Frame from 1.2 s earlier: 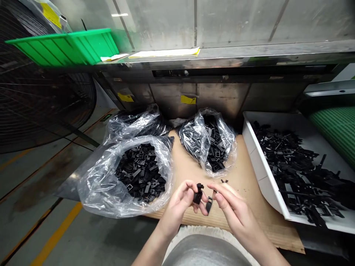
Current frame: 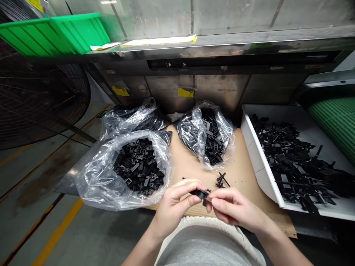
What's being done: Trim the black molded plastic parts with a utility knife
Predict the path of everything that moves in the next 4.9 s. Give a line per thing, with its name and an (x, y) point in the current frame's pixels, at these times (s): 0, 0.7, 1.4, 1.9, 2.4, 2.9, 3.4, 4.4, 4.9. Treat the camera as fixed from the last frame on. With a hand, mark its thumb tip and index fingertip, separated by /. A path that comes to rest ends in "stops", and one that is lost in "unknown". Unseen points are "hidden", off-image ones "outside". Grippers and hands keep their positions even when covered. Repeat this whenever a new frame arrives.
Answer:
utility knife: (213, 197) (214, 194) (222, 181) (230, 199) (227, 196) (232, 197) (219, 193) (229, 206) (222, 197)
black plastic buckle part: (200, 194) (202, 188) (203, 193) (206, 191) (203, 188) (203, 187) (203, 190) (201, 191) (200, 190)
left hand: (202, 197)/(208, 193) (202, 192)/(209, 188) (206, 197)/(211, 199) (203, 194)/(213, 188) (200, 194)/(211, 188) (204, 193)/(209, 184) (199, 188)/(208, 188) (197, 186)/(206, 189) (201, 194)/(202, 186)
right hand: (211, 204)/(209, 218) (216, 198)/(204, 195) (225, 188)/(217, 185) (216, 195)/(214, 198) (214, 193)/(217, 205) (220, 196)/(214, 189) (221, 198)/(213, 196) (213, 205)/(212, 213) (212, 196)/(206, 197)

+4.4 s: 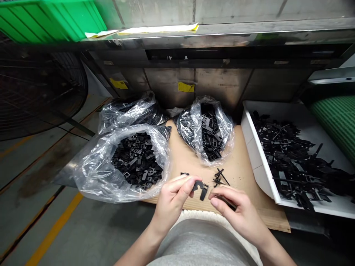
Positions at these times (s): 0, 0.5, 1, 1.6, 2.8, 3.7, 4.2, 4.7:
utility knife: (225, 200) (218, 192) (219, 193) (221, 190) (213, 189) (214, 186) (215, 186) (212, 191)
black plastic buckle part: (197, 185) (196, 184) (196, 184) (199, 184) (177, 173) (158, 160) hidden hidden
black plastic buckle part: (185, 174) (185, 174) (185, 174) (185, 174) (185, 174) (185, 174) (194, 177) (200, 181)
left hand: (193, 180)/(203, 184) (197, 188)/(198, 180) (199, 188)/(200, 181) (201, 188)/(203, 181) (177, 173)/(177, 166) (163, 163)/(164, 159) (194, 178)/(198, 173) (201, 187)/(201, 175)
right hand: (209, 199)/(208, 207) (208, 190)/(202, 191) (209, 189)/(204, 193) (211, 186)/(210, 195) (207, 192)/(202, 185) (213, 186)/(207, 185) (214, 189)/(209, 187) (213, 195)/(206, 192)

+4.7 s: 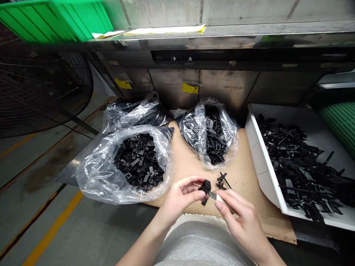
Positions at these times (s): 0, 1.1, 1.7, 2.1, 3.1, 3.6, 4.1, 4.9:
utility knife: (216, 197) (239, 185) (226, 197) (226, 179) (223, 192) (227, 197) (225, 194) (224, 194)
left hand: (206, 193)/(205, 181) (204, 193)/(209, 187) (205, 194)/(211, 185) (205, 184)/(209, 177) (205, 188)/(211, 185) (205, 191)/(213, 188) (208, 192)/(216, 191) (206, 192)/(213, 193)
right hand: (218, 203)/(210, 198) (239, 189)/(230, 186) (218, 192)/(215, 202) (217, 182)/(215, 186) (219, 193)/(211, 187) (220, 196)/(212, 195) (224, 197)/(216, 190) (221, 196)/(212, 190)

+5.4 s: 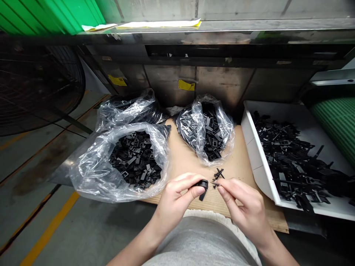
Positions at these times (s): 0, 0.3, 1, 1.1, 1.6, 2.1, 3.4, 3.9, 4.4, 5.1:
utility knife: (222, 188) (221, 189) (222, 192) (223, 195) (224, 195) (221, 207) (224, 194) (228, 189) (227, 190) (231, 194)
black plastic buckle part: (202, 184) (203, 185) (203, 186) (204, 187) (205, 188) (207, 190) (204, 187) (207, 189) (213, 199) (205, 191)
left hand: (205, 188)/(212, 188) (205, 189)/(213, 186) (206, 190)/(214, 185) (206, 190)/(213, 187) (206, 191)/(215, 188) (206, 192)/(216, 190) (209, 193)/(215, 189) (212, 196)/(217, 193) (215, 201)/(220, 201) (210, 196)/(216, 190)
right hand: (221, 191)/(214, 190) (218, 191)/(210, 187) (219, 193)/(211, 190) (218, 195)/(210, 195) (221, 197)/(212, 195) (221, 206)/(217, 218) (220, 194)/(211, 189) (225, 191)/(218, 184) (225, 190)/(218, 184) (224, 193)/(216, 184)

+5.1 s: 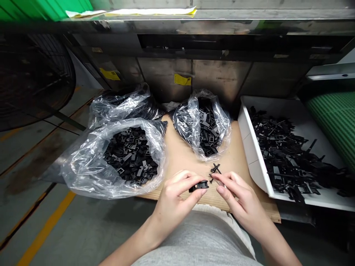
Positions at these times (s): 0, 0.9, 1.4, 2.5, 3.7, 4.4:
utility knife: (225, 188) (222, 192) (222, 191) (221, 198) (222, 201) (211, 202)
black plastic buckle part: (200, 185) (200, 188) (200, 187) (205, 192) (207, 182) (195, 176)
left hand: (205, 190)/(210, 184) (205, 192)/(210, 185) (204, 193)/(210, 187) (202, 193)/(214, 186) (203, 188)/(203, 176) (191, 177)/(192, 171)
right hand: (219, 187)/(211, 178) (223, 195)/(214, 190) (223, 196)/(214, 190) (222, 199)/(213, 198) (213, 187)/(210, 189) (199, 185)/(198, 191)

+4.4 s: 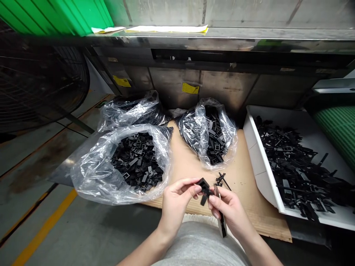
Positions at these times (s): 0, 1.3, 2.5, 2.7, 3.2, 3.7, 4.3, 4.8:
utility knife: (221, 214) (225, 195) (234, 189) (221, 187) (230, 195) (232, 201) (238, 200) (236, 205)
left hand: (201, 187)/(202, 181) (209, 197)/(214, 192) (203, 193)/(209, 187) (206, 197)/(211, 191) (205, 195)/(211, 185) (204, 194)/(211, 185) (207, 197)/(212, 190) (207, 198)/(213, 193)
right hand: (208, 196)/(207, 202) (215, 194)/(210, 187) (225, 188)/(220, 180) (210, 188)/(209, 190) (226, 195)/(218, 186) (222, 199)/(215, 193) (232, 196)/(225, 192) (225, 201)/(218, 198)

